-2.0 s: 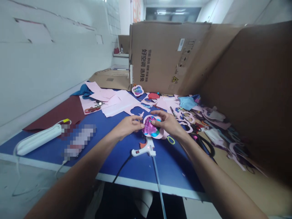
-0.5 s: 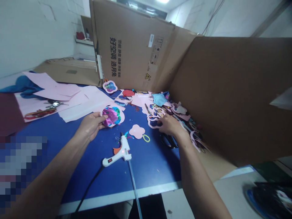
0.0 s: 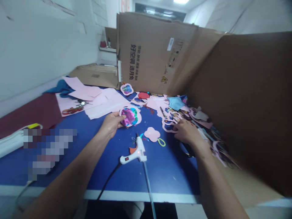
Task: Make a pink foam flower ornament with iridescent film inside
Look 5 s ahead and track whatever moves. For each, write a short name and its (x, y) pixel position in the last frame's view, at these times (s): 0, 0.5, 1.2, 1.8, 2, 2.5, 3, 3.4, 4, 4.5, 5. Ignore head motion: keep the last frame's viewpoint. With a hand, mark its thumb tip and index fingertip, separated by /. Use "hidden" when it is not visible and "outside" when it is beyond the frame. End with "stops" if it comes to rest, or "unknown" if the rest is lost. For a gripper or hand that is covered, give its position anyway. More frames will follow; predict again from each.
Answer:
pink foam flower with iridescent film: (130, 116) (130, 116) (130, 117) (131, 117) (134, 119) (138, 123) (137, 125) (135, 122) (136, 121) (136, 121) (134, 119)
pink foam flower outline ring: (169, 125) (168, 121) (165, 121) (152, 125) (139, 132) (138, 124) (146, 112) (134, 119) (135, 121) (135, 120) (141, 117)
left hand: (128, 116)/(126, 116) (128, 116)/(125, 117) (128, 116)/(126, 117) (128, 117)/(125, 118) (132, 119)/(128, 119) (137, 124)/(134, 122) (135, 124)/(132, 123) (135, 122)/(133, 121) (131, 123)/(132, 119) (132, 120)/(132, 118) (131, 118)/(129, 118)
right hand: (177, 135)/(173, 131) (175, 126)/(174, 127) (167, 121)/(166, 120) (161, 118)/(165, 123) (150, 122)/(153, 125) (142, 119)/(149, 119) (155, 110)/(155, 111) (145, 123)/(140, 125) (151, 123)/(141, 122) (143, 120)/(145, 118) (151, 116)/(153, 118)

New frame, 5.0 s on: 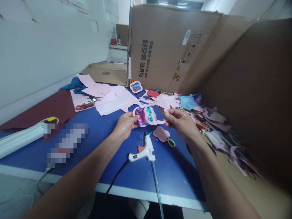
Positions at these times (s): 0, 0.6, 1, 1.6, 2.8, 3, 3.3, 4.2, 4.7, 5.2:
pink foam flower with iridescent film: (144, 116) (148, 118) (148, 120) (149, 124) (152, 124) (152, 123) (151, 124) (150, 122) stops
pink foam flower outline ring: (155, 115) (148, 117) (154, 131) (151, 124) (152, 124) (153, 123) (151, 124) (150, 122) stops
left hand: (141, 116)/(139, 116) (147, 119)/(142, 118) (145, 120)/(144, 119) (150, 123)/(147, 120) (151, 123)/(149, 121) (147, 117)/(146, 119) (151, 121)/(149, 121) (148, 119)/(148, 121) (148, 118)/(146, 122) (150, 121)/(149, 121)
right hand: (163, 114)/(165, 117) (156, 115)/(159, 120) (163, 127)/(167, 129) (152, 115)/(154, 116) (153, 117)/(154, 111) (153, 116)/(155, 110) (152, 116)/(154, 110) (154, 121)/(159, 127) stops

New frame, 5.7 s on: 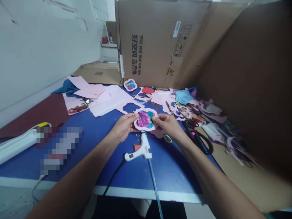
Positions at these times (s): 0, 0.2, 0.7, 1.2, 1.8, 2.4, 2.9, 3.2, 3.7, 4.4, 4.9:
pink foam flower with iridescent film: (146, 120) (145, 121) (140, 116) (139, 116) (139, 117) (141, 118) (143, 117) (142, 114) (133, 108) (144, 94) (142, 101)
pink foam flower outline ring: (146, 120) (145, 121) (140, 116) (139, 116) (139, 117) (142, 117) (144, 114) (164, 103) (161, 112) (148, 101) (148, 103)
left hand: (139, 114)/(140, 119) (141, 118)/(142, 121) (137, 114)/(138, 117) (137, 115)/(138, 115) (135, 113)/(139, 114) (146, 119)/(144, 115) (145, 123)/(143, 115) (142, 121)/(140, 114) (133, 116)/(131, 111) (148, 104)/(144, 97) (144, 107)/(142, 101)
right hand: (150, 117)/(155, 125) (150, 117)/(154, 125) (151, 118)/(153, 109) (145, 128)/(142, 120) (147, 122)/(143, 122) (150, 117)/(147, 119) (154, 114)/(151, 117) (175, 101)/(172, 104) (170, 104)/(169, 108) (152, 93)/(154, 98) (150, 94)/(153, 100)

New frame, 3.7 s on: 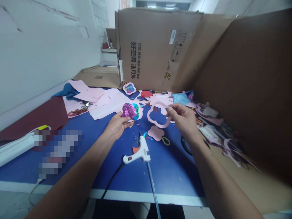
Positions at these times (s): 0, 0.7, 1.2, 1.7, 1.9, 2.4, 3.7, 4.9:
pink foam flower with iridescent film: (132, 111) (143, 97) (141, 104) (139, 99) (140, 100) (139, 101) (142, 106) (141, 104)
pink foam flower outline ring: (159, 115) (146, 105) (146, 106) (145, 113) (146, 112) (147, 111) stops
left hand: (132, 118)/(131, 113) (147, 107)/(143, 101) (143, 110)/(141, 104) (143, 107)/(140, 103) (145, 110)/(141, 106) (144, 108)/(141, 108) (145, 112)/(141, 111) (139, 105)/(137, 104)
right hand: (167, 107)/(167, 111) (150, 97)/(152, 102) (148, 98)/(151, 103) (144, 104)/(148, 107) (145, 103)/(148, 106) (147, 104)/(149, 106) stops

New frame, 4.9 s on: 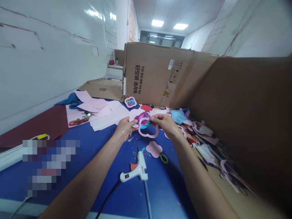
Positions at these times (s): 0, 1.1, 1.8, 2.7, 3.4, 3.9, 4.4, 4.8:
pink foam flower outline ring: (148, 128) (146, 123) (148, 122) (160, 111) (150, 122) (151, 120) (156, 121) (151, 124)
right hand: (149, 118)/(150, 120) (150, 115)/(151, 117) (153, 114)/(155, 116) (167, 108)/(169, 111) (144, 120)/(147, 120) (152, 115)/(153, 113) (159, 111)/(158, 111) (151, 114)/(151, 119)

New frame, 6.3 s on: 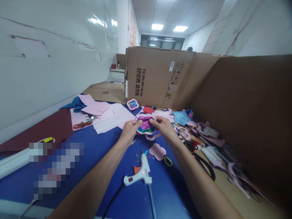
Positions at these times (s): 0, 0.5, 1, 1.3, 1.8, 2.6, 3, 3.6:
pink foam flower with iridescent film: (146, 124) (145, 126) (146, 127) (145, 128) (146, 128) (145, 130) (145, 130) (136, 122)
pink foam flower outline ring: (152, 131) (151, 131) (151, 130) (151, 131) (152, 131) (151, 132) (151, 133) (158, 120)
left hand: (145, 120)/(141, 127) (144, 120)/(142, 126) (149, 125)/(147, 124) (147, 125)/(145, 123) (148, 127)/(147, 124) (148, 124)/(146, 126) (147, 123)/(145, 126) (135, 116)/(133, 119)
right hand: (148, 119)/(153, 124) (148, 120)/(151, 124) (148, 121)/(150, 124) (147, 122)/(150, 124) (147, 121)/(150, 125) (146, 123)/(149, 126) (146, 124)/(150, 127) (159, 116)/(159, 111)

